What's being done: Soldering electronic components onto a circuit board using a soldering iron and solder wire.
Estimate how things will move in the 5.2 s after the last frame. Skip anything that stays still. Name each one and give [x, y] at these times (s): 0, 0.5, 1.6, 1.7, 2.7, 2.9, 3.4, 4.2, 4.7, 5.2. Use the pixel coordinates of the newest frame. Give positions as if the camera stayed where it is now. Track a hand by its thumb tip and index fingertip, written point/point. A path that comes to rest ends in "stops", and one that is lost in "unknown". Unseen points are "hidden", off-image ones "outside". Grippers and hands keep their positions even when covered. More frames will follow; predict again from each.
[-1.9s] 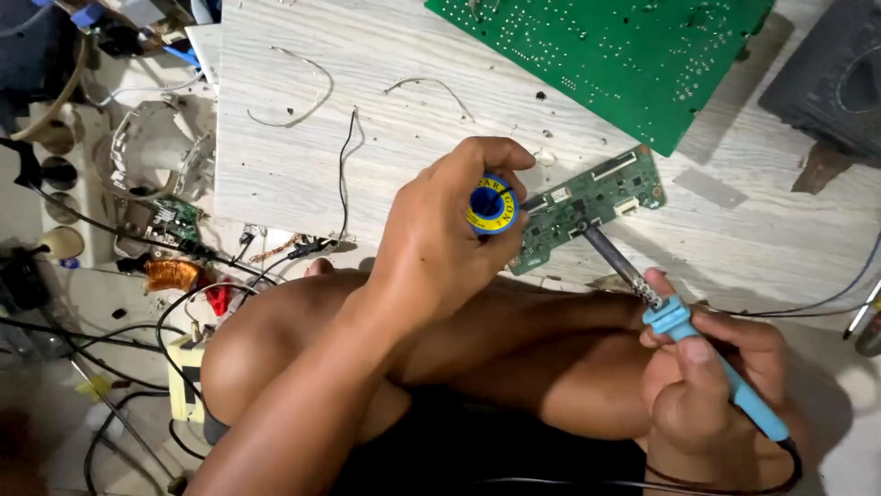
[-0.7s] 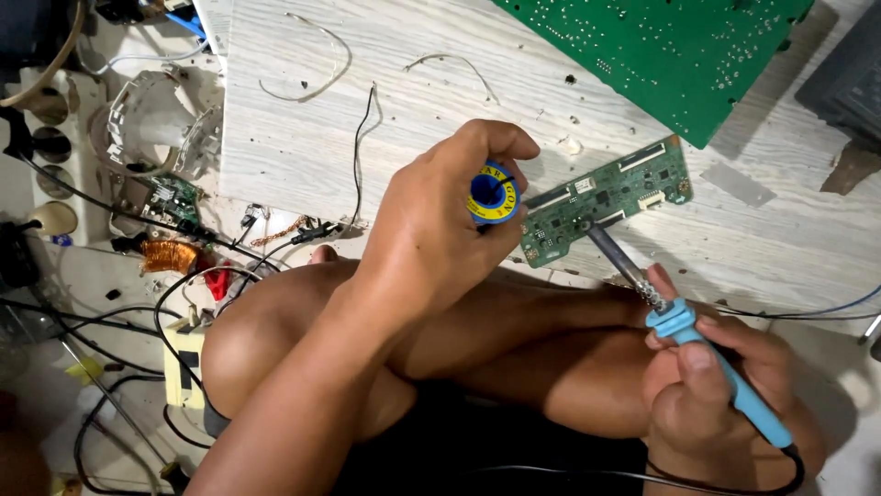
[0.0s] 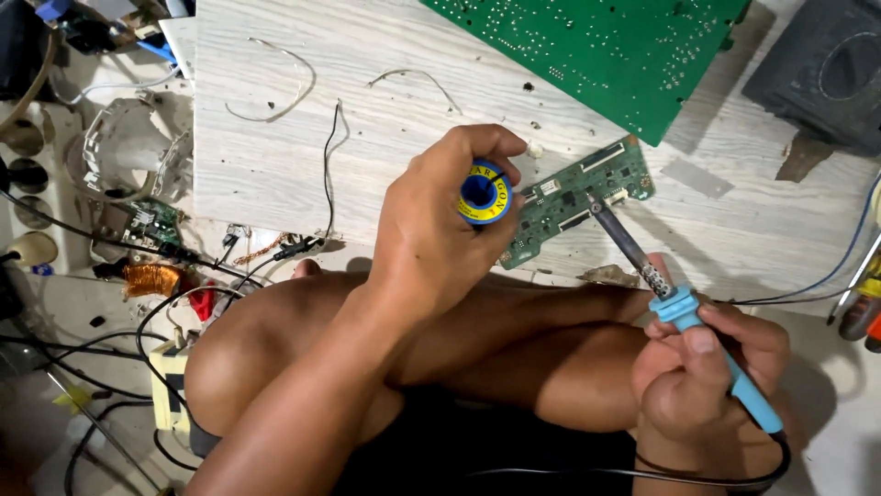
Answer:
light blue soldering iron: [677, 307] [670, 309] [657, 316] [666, 316] [660, 326] [657, 326] [653, 325] [646, 325] stops
blue and yellow solder spool: [483, 193] [492, 196] [463, 201] [466, 201] [507, 220] [508, 222] [513, 223] [515, 220] stops
left hand: [512, 202]/[514, 151] [519, 209]/[525, 154] [476, 229]/[493, 162] [478, 228]/[496, 161] [510, 248]/[546, 187] [513, 250]/[545, 189] [517, 250]/[548, 191] [516, 247]/[550, 192] stops
right hand: [704, 328]/[704, 321] [698, 328]/[702, 320] [688, 335]/[688, 324] [695, 335]/[694, 324] [690, 348]/[693, 334] [687, 345]/[686, 332] [681, 343]/[681, 333] [671, 344]/[674, 333] stops

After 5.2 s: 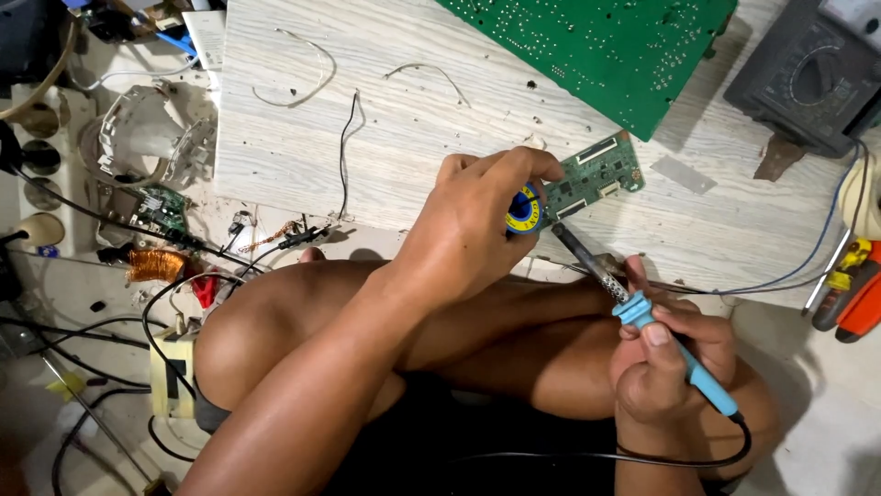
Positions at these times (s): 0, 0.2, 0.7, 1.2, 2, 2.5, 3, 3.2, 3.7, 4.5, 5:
light blue soldering iron: [633, 310] [633, 312] [628, 311] [626, 310] [628, 310] [628, 314] [629, 311] [630, 309] [636, 303] [631, 310] [595, 339]
blue and yellow solder spool: [522, 209] [517, 203] [446, 132] [429, 138] stops
small narrow green circuit board: [580, 182] [580, 182] [580, 182] [562, 196] stops
left hand: [521, 231]/[555, 182] [526, 226]/[555, 171] [443, 154]/[467, 89] [519, 257]/[508, 208] [510, 262]/[500, 207] stops
right hand: [656, 327]/[659, 320] [655, 330]/[660, 318] [646, 329]/[650, 319] [647, 325]/[649, 318] [651, 325]/[649, 323] [646, 329]/[648, 322] [644, 333]/[652, 319] [647, 329]/[652, 321] [654, 323]/[657, 312] [644, 328]/[651, 321] [595, 363]/[612, 352]

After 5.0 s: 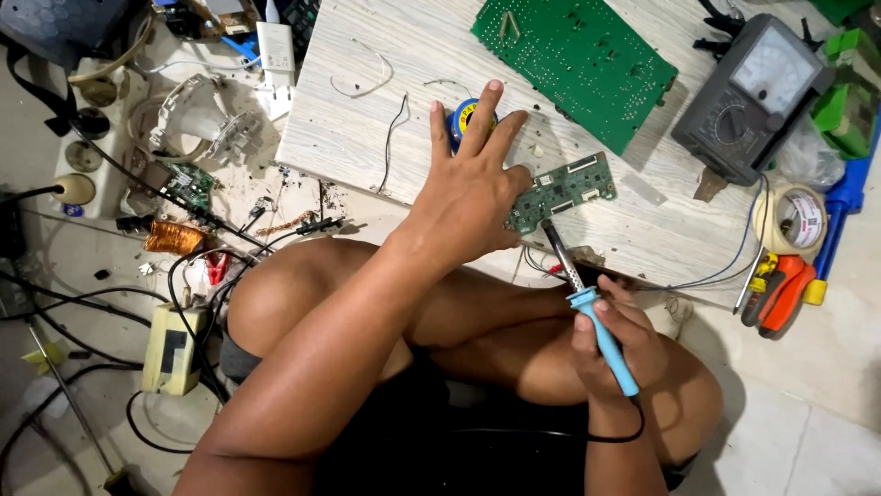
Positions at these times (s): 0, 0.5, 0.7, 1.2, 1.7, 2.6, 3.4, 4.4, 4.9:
light blue soldering iron: [584, 299] [581, 299] [584, 301] [603, 290] [615, 284] [615, 286] [614, 283] [616, 281] [609, 288]
right hand: [583, 318]/[597, 309] [581, 320]/[594, 311] [584, 320]/[596, 311] [614, 307]/[623, 295] [630, 298]/[632, 289] [630, 300]/[633, 289] [630, 295]/[630, 288] [632, 294]/[632, 286] [626, 302]/[627, 297]

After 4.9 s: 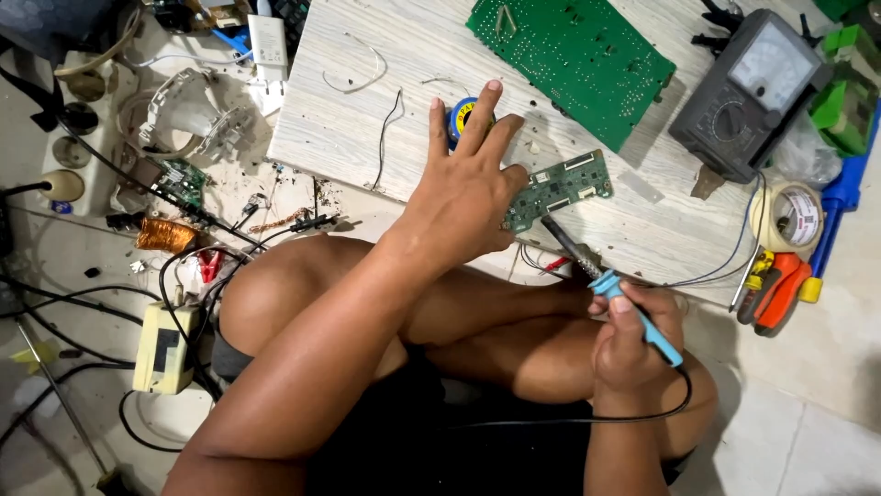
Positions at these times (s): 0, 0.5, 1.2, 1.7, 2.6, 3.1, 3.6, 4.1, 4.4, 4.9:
light blue soldering iron: [607, 285] [578, 298] [594, 291] [612, 281] stops
right hand: [624, 299]/[625, 294] [578, 319]/[591, 308] [605, 310]/[614, 298] [628, 293]/[629, 286] [633, 289]/[631, 284] [633, 289]/[629, 285] [632, 289]/[629, 285] [633, 290]/[633, 285] [635, 287]/[627, 289] [631, 295]/[630, 287]

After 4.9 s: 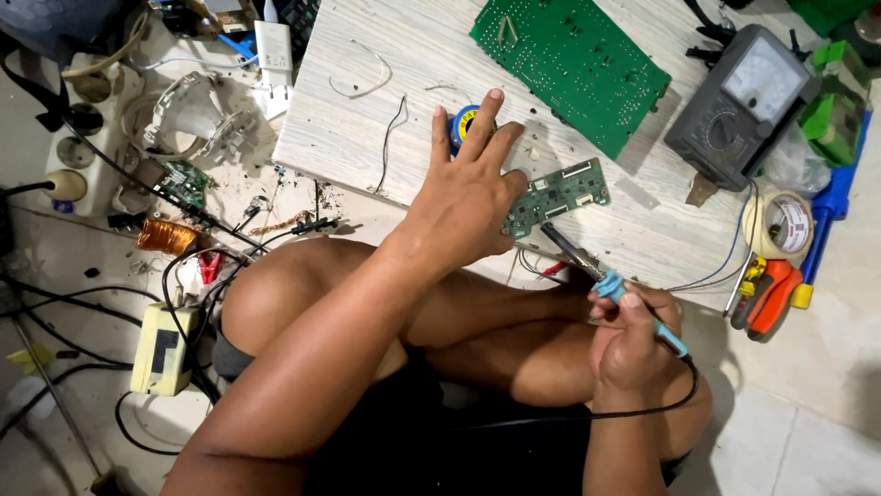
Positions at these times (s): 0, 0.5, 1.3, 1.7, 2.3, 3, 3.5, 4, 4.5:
light blue soldering iron: [610, 287] [576, 301] [586, 299] [607, 287] [617, 278] [619, 274] [637, 281] [615, 283] [607, 287]
right hand: [628, 299]/[627, 291] [579, 322]/[589, 310] [591, 320]/[604, 306] [624, 300]/[624, 293] [637, 286]/[632, 289] [637, 283]/[636, 285] [661, 286]/[655, 289] [633, 292]/[632, 288] [631, 288]/[624, 292]

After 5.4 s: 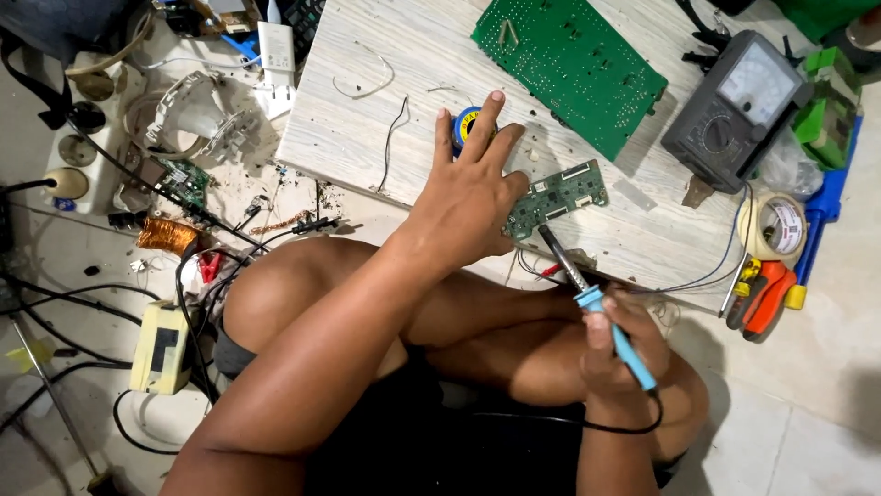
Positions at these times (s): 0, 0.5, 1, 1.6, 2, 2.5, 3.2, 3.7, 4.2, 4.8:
light blue soldering iron: [591, 299] [573, 303] [600, 300] [673, 308] [678, 322] [703, 318] [692, 304] [814, 289] [819, 219] [694, 270]
small narrow green circuit board: [553, 198] [554, 195] [554, 197] [565, 197] [568, 203] [572, 206] [573, 177] [681, 284] [646, 234] [591, 108]
left hand: [503, 247]/[515, 189] [506, 246]/[520, 186] [508, 244]/[513, 190] [508, 235]/[515, 195] [518, 246]/[519, 189] [522, 247]/[525, 192] [526, 190]/[524, 176] [621, 283]/[645, 288] [563, 196]/[588, 172] [534, 118]/[526, 117]
right hand: [604, 315]/[597, 312] [567, 319]/[583, 307] [611, 316]/[618, 303] [691, 330]/[694, 317] [689, 335]/[692, 330] [723, 330]/[715, 335] [716, 321]/[708, 322] [763, 314]/[800, 304] [730, 228]/[794, 237] [742, 314]/[715, 286]

